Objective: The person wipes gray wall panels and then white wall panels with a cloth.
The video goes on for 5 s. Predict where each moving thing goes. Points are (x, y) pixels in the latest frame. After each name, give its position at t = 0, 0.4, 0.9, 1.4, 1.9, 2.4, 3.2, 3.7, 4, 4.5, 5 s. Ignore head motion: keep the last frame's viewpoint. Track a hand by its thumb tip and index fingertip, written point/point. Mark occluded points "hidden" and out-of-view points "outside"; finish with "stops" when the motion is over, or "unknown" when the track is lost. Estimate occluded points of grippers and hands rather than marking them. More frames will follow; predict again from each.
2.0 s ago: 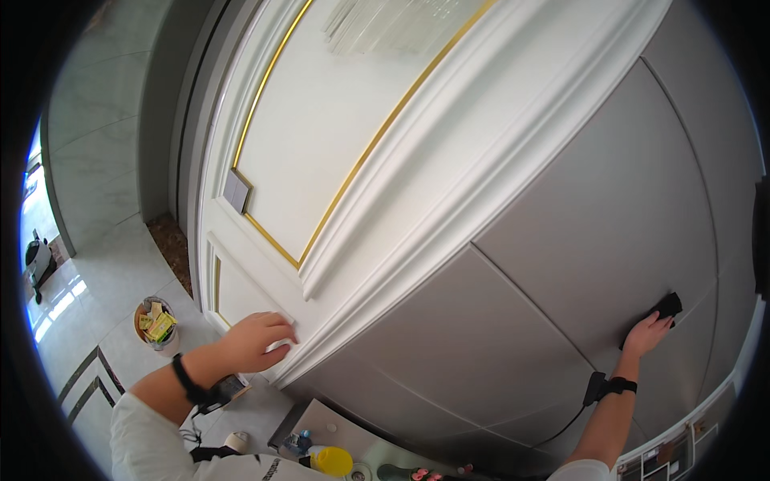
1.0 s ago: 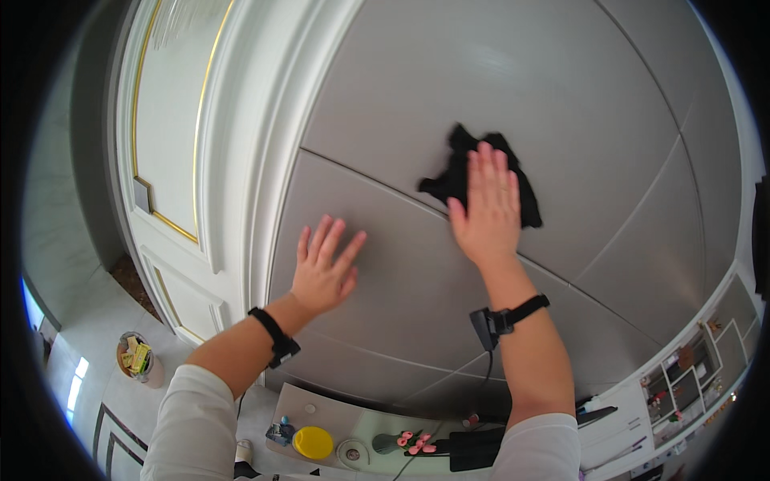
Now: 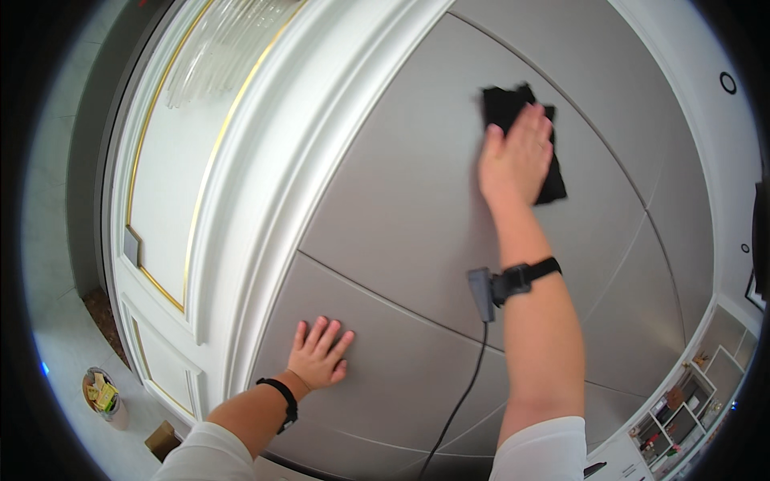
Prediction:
black cleaning cloth: (521, 135) (435, 96) (635, 210) (601, 132) (501, 44) (363, 218) (560, 341) (385, 324) (509, 363) (469, 353) (526, 370)
right hand: (495, 125)/(535, 104) (411, 98)/(441, 61) (627, 208)/(644, 208) (587, 123)/(611, 119) (476, 36)/(494, 12) (356, 250)/(343, 201) (554, 330)/(570, 335) (373, 341)/(381, 307) (488, 364)/(515, 350) (444, 350)/(479, 338) (518, 371)/(543, 363)

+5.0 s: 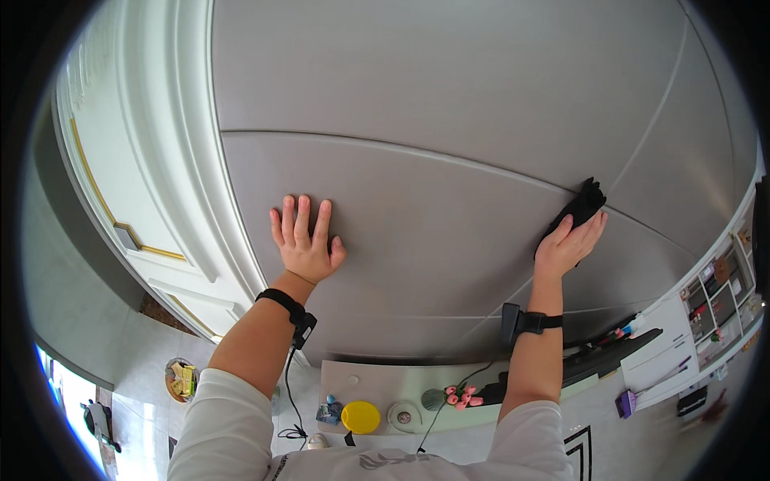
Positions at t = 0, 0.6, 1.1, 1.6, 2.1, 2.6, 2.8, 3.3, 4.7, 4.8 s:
black cleaning cloth: (577, 212) (437, 186) (583, 223) (429, 188) (284, 157) (328, 317) (344, 268) (384, 217) (456, 153) (472, 147)
left hand: (336, 232)/(325, 197) (337, 234)/(329, 200) (343, 235)/(341, 201) (352, 234)/(354, 200) (254, 371)/(258, 357) (245, 404)/(247, 394) (232, 390)/(236, 382) (261, 174)/(275, 117) (304, 134)/(298, 76) (305, 132)/(297, 72)
right hand: (569, 213)/(597, 203) (422, 200)/(444, 166) (575, 216)/(598, 217) (398, 198)/(445, 166) (281, 183)/(274, 135) (340, 314)/(318, 306) (353, 278)/(327, 260) (384, 234)/(370, 199) (457, 180)/(485, 143) (449, 173)/(482, 125)

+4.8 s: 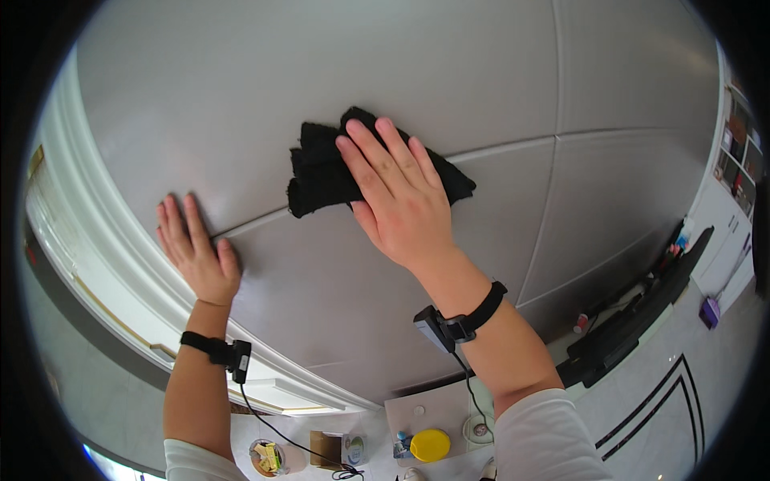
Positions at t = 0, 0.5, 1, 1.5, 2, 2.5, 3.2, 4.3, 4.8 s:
black cleaning cloth: (367, 166) (504, 323) (333, 274) (482, 323) (489, 443) (592, 452) (647, 396) (549, 259) (549, 210)
left hand: (225, 231)/(192, 190) (227, 231)/(192, 187) (224, 232)/(190, 188) (230, 232)/(195, 187) (222, 228)/(193, 190) (226, 218)/(201, 174) (361, 220)/(359, 174) stops
right hand: (366, 202)/(356, 142) (507, 311)/(508, 312) (341, 286)/(331, 253) (481, 324)/(490, 319) (504, 429)/(488, 425) (607, 444)/(591, 433) (648, 397)/(661, 360) (554, 248)/(546, 232) (543, 229)/(544, 192)

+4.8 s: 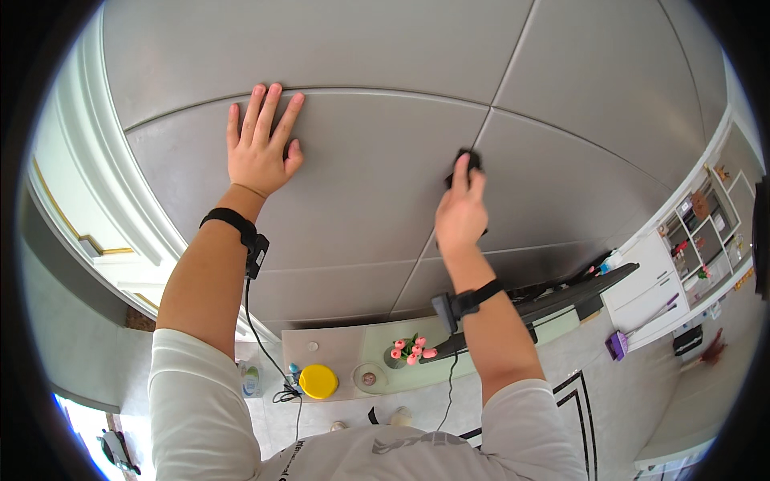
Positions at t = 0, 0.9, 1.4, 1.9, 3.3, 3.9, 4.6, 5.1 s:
black cleaning cloth: (464, 171) (393, 137) (460, 188) (443, 106) (352, 162) (441, 132) (376, 327) (417, 379)
right hand: (455, 186)/(464, 154) (388, 155)/(393, 118) (475, 158)/(473, 167) (444, 90)/(456, 85) (353, 155)/(363, 154) (442, 106)/(454, 105) (367, 326)/(376, 304) (410, 390)/(416, 373)

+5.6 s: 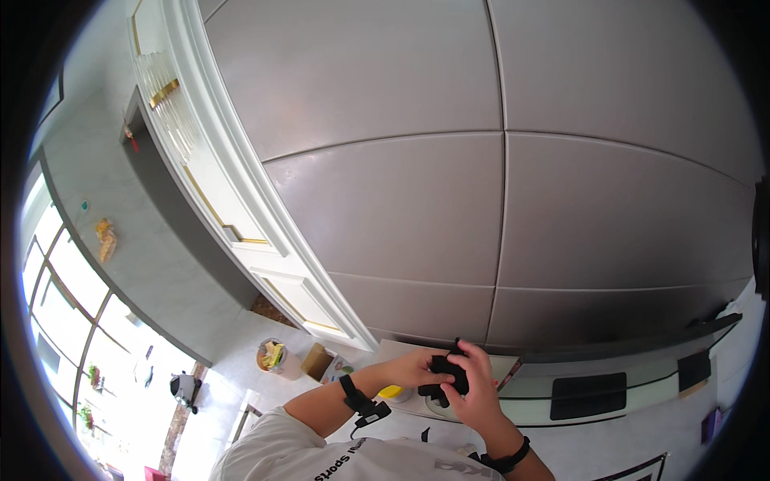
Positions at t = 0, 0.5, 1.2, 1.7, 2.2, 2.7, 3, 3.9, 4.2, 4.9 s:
black cleaning cloth: (448, 373) (402, 151) (451, 269) (424, 326) (409, 339) (400, 328) (403, 324) (458, 251) (499, 160) (431, 219)
left hand: (453, 374)/(460, 363) (389, 160)/(401, 135) (439, 269)/(453, 255) (423, 322)/(427, 310) (410, 328)/(425, 318) (397, 319)/(414, 311) (395, 311)/(412, 298) (343, 302)/(352, 298) (340, 309)/(349, 305) (355, 306)/(363, 305)
right hand: (447, 381)/(453, 358) (478, 396)/(481, 383) (454, 387)/(457, 381) (399, 347)/(430, 298) (398, 362)/(415, 319) (399, 345)/(410, 305) (413, 332)/(414, 300) (476, 253)/(463, 237) (500, 170)/(503, 140) (451, 213)/(433, 201)

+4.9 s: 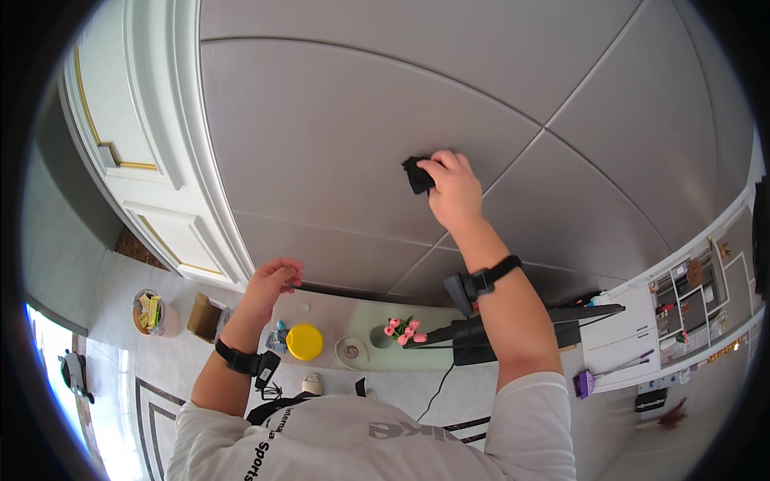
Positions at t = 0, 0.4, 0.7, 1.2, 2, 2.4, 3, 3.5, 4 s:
black cleaning cloth: (419, 174) (537, 138) (497, 120) (415, 154) (478, 152) (515, 179) (536, 151) (534, 158) (503, 151)
left hand: (289, 267)/(298, 264) (268, 273)/(278, 270) (255, 272)/(265, 270) (309, 239)/(318, 238) (321, 135)/(311, 103) stops
right hand: (444, 175)/(430, 156) (535, 136)/(548, 125) (501, 123)/(513, 106) (435, 165)/(419, 142) (493, 162)/(492, 138) (516, 169)/(522, 155) (536, 144)/(545, 137) (534, 147)/(540, 136) (509, 142)/(518, 133)

